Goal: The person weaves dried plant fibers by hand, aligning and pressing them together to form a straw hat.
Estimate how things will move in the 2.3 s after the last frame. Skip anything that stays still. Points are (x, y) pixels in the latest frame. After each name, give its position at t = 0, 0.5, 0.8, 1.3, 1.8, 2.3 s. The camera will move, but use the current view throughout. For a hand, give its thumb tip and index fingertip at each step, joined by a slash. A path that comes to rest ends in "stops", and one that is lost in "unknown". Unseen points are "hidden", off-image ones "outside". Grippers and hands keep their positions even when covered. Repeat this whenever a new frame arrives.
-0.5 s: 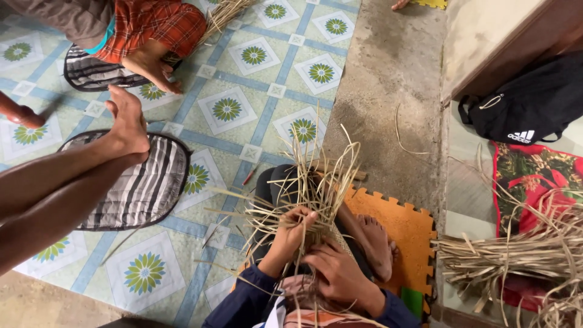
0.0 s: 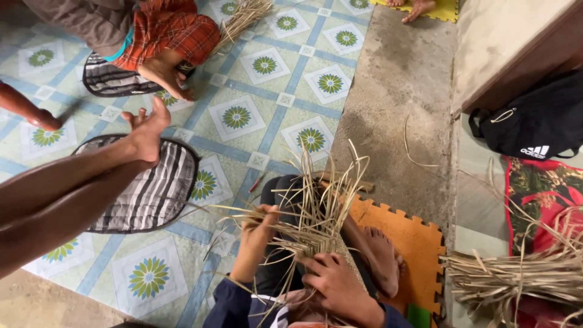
partly woven straw hat: (324, 242) (323, 238) (326, 232) (327, 231) (322, 232) (319, 233)
left hand: (274, 211)/(278, 214) (234, 205)/(240, 211) (227, 207)/(235, 214) (228, 207)/(236, 213) (226, 210)/(238, 216) (256, 225)/(268, 233)
right hand: (306, 298)/(307, 281) (309, 279)/(310, 274) (312, 269)/(312, 265) (309, 270)/(310, 265) (316, 278)/(312, 272) (307, 276)/(310, 269)

